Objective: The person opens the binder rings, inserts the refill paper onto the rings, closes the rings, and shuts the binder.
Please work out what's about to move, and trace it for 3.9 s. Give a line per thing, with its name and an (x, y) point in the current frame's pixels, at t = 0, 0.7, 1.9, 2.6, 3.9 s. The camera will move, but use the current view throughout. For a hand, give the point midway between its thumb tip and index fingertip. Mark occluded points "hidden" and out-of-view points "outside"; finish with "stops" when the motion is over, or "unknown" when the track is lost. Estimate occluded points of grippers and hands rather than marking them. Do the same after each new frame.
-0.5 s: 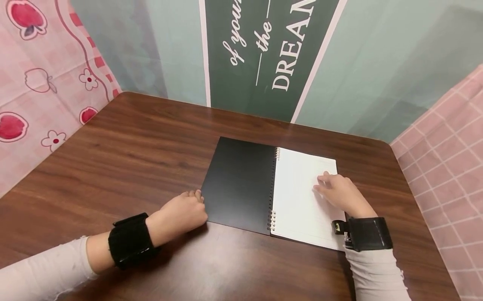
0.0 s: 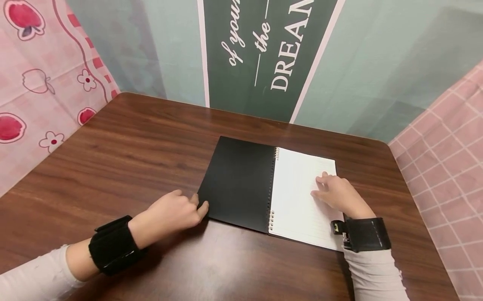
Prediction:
black ring binder notebook: (272, 191) (272, 191) (279, 189) (288, 188) (300, 180)
left hand: (200, 206) (197, 206) (231, 203) (252, 202) (305, 211)

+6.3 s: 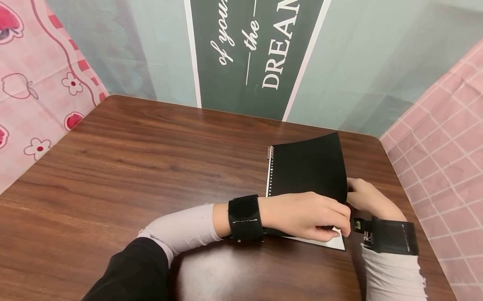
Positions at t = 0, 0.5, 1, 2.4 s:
black ring binder notebook: (306, 184) (307, 188) (305, 193) (298, 193)
left hand: (347, 239) (352, 243) (353, 248) unknown

